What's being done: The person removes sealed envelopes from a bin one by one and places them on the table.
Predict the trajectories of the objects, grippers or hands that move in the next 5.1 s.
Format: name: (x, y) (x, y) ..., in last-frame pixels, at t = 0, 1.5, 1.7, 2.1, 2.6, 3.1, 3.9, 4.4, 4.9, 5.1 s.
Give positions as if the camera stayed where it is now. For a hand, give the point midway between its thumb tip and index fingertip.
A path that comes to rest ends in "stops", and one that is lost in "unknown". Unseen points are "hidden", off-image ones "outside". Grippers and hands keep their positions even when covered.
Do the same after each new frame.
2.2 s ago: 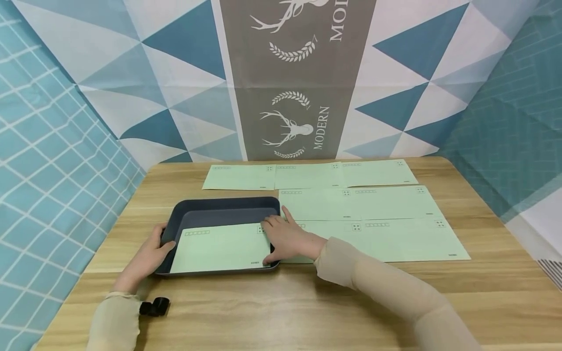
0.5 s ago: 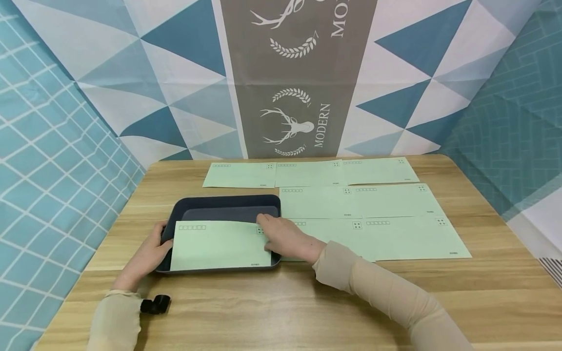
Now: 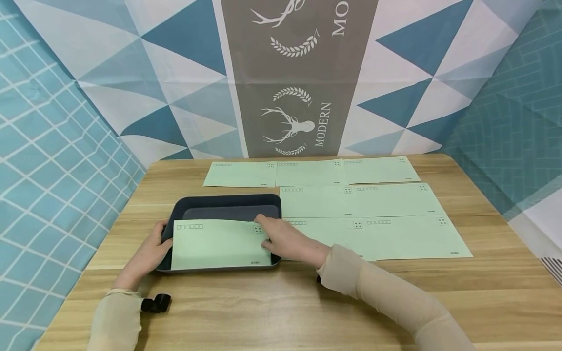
light green envelope: (221, 244) (253, 231) (260, 228) (272, 228) (294, 238) (317, 257) (341, 282) (335, 288) stops
right hand: (252, 234) (293, 216) (300, 216) (313, 220) (335, 230) (359, 247) (379, 268) (376, 279) (373, 270) (372, 271)

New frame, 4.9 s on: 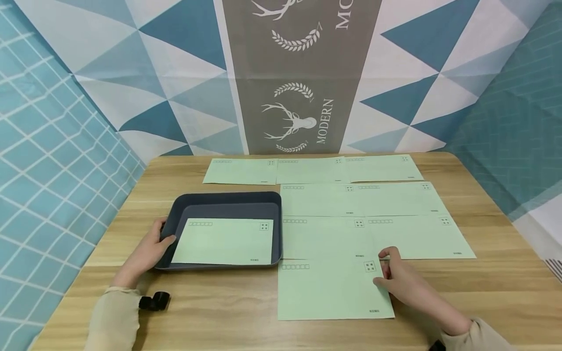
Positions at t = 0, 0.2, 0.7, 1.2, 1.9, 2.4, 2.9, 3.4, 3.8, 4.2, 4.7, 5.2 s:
right hand: (374, 271) (374, 271) (368, 278) (368, 278) (332, 262) (292, 247) (270, 226) (258, 237) (259, 237) (259, 240) (255, 240) (251, 238)

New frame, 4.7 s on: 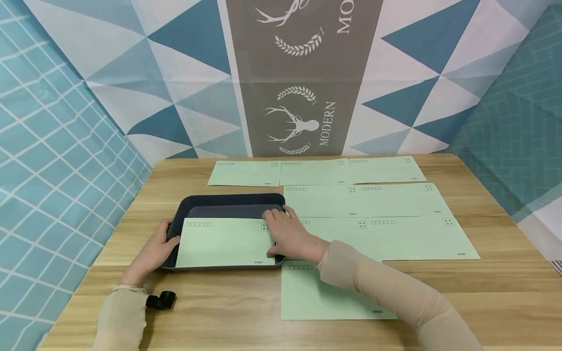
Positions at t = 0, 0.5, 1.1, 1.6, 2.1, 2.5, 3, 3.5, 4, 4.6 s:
light green envelope: (227, 242) (225, 243) (221, 241) (216, 241) (232, 228) (243, 229) (272, 225) (305, 216) (343, 245) (366, 277)
right hand: (259, 240) (255, 238) (253, 233) (251, 234) (270, 217) (293, 211) (322, 203) (358, 204) (391, 225) (412, 251)

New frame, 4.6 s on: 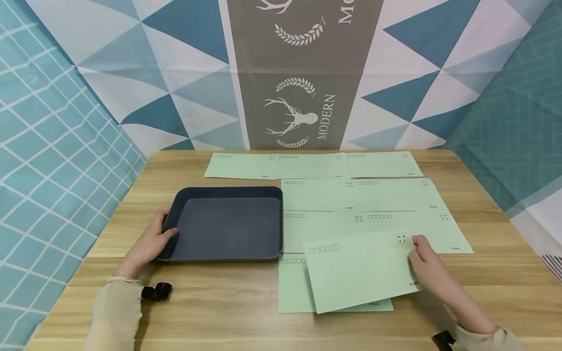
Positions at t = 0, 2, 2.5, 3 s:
light green envelope: (363, 271) hidden hidden (443, 281)

